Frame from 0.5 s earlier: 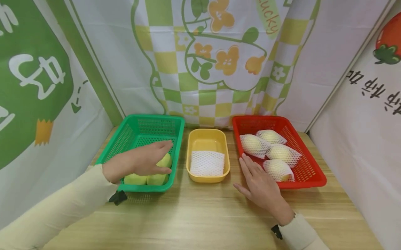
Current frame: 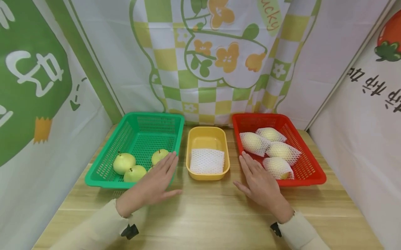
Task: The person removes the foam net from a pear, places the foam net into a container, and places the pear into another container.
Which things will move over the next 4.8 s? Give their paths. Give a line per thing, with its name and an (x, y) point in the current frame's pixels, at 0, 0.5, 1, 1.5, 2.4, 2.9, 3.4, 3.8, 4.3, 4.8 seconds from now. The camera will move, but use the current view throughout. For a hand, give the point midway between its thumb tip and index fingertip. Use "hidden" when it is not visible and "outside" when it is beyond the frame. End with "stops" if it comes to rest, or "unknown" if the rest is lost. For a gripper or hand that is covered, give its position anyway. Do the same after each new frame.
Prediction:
yellow-green pear: (278, 168) (278, 168) (278, 168) (276, 166) (276, 165) (268, 159) (236, 180) (218, 195) (218, 199) (219, 200)
white foam net: (279, 168) (279, 168) (279, 168) (274, 166) (272, 166) (265, 160) (233, 180) (215, 195) (215, 199) (217, 199)

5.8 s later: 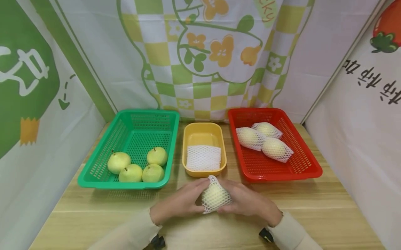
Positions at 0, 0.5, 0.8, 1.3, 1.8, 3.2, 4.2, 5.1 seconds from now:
yellow-green pear: (214, 197) (213, 198) (204, 198) (190, 200) stops
white foam net: (216, 195) (216, 197) (212, 197) (220, 202) (233, 194) (204, 156) stops
left hand: (205, 192) (205, 197) (199, 194) (187, 198) (183, 197) (184, 197) stops
right hand: (208, 192) (210, 196) (214, 201) (221, 201) (234, 195) (204, 156) (191, 155) (198, 153)

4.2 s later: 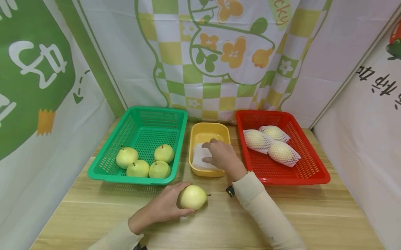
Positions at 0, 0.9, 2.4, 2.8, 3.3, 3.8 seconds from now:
yellow-green pear: (193, 198) (195, 199) (179, 179) (156, 145) (149, 143) (147, 146)
left hand: (189, 196) (191, 196) (183, 178) (160, 148) (151, 143) (151, 146)
right hand: (197, 154) (204, 152) (235, 167) stops

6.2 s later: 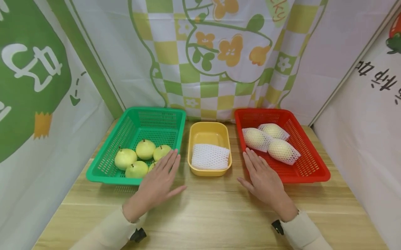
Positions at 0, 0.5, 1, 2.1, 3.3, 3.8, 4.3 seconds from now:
yellow-green pear: (254, 138) (254, 138) (254, 138) (253, 136) (235, 151) (220, 195) (218, 200)
white foam net: (256, 139) (256, 139) (252, 138) (248, 136) (233, 151) (218, 195) (217, 200)
right hand: (235, 166) (237, 164) (244, 139) (243, 136) (228, 151) (214, 192) (211, 198)

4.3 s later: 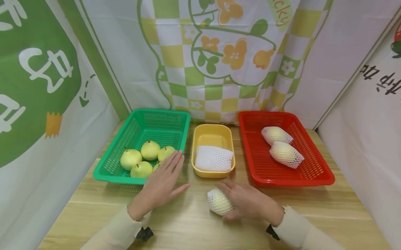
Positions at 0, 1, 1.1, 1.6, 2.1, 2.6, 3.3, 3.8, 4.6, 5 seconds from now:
yellow-green pear: (221, 201) (225, 198) (225, 198) (225, 198) (223, 200) (212, 198) (207, 198) (202, 199) stops
white foam net: (220, 201) (228, 198) (228, 198) (227, 198) (228, 199) (223, 198) (219, 198) (236, 196) (230, 143) (216, 134)
left hand: (182, 169) (206, 192) (208, 192) (216, 195) (217, 199) (207, 195) (204, 196) (198, 197) stops
right hand: (214, 199) (227, 197) (226, 197) (225, 196) (226, 200) (229, 202) (219, 202) (235, 197) (229, 146) (217, 133)

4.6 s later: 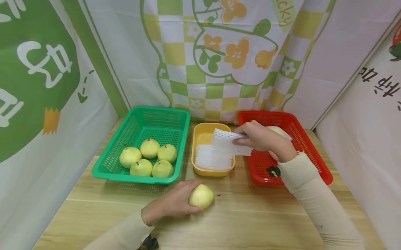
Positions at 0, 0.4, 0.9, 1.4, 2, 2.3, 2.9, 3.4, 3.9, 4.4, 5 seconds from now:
yellow-green pear: (201, 197) (201, 197) (202, 197) (202, 197) (203, 198) (203, 199) (204, 201) (201, 200) (182, 191) (153, 149) (140, 127)
white foam net: (231, 142) (217, 133) (212, 138) stops
left hand: (198, 195) (198, 194) (198, 195) (199, 195) (198, 195) (199, 197) (201, 198) (198, 197) (181, 190) (152, 149) (141, 126)
right hand: (229, 145) (217, 132) (210, 140) (210, 133) (228, 137) (238, 152) (239, 165) stops

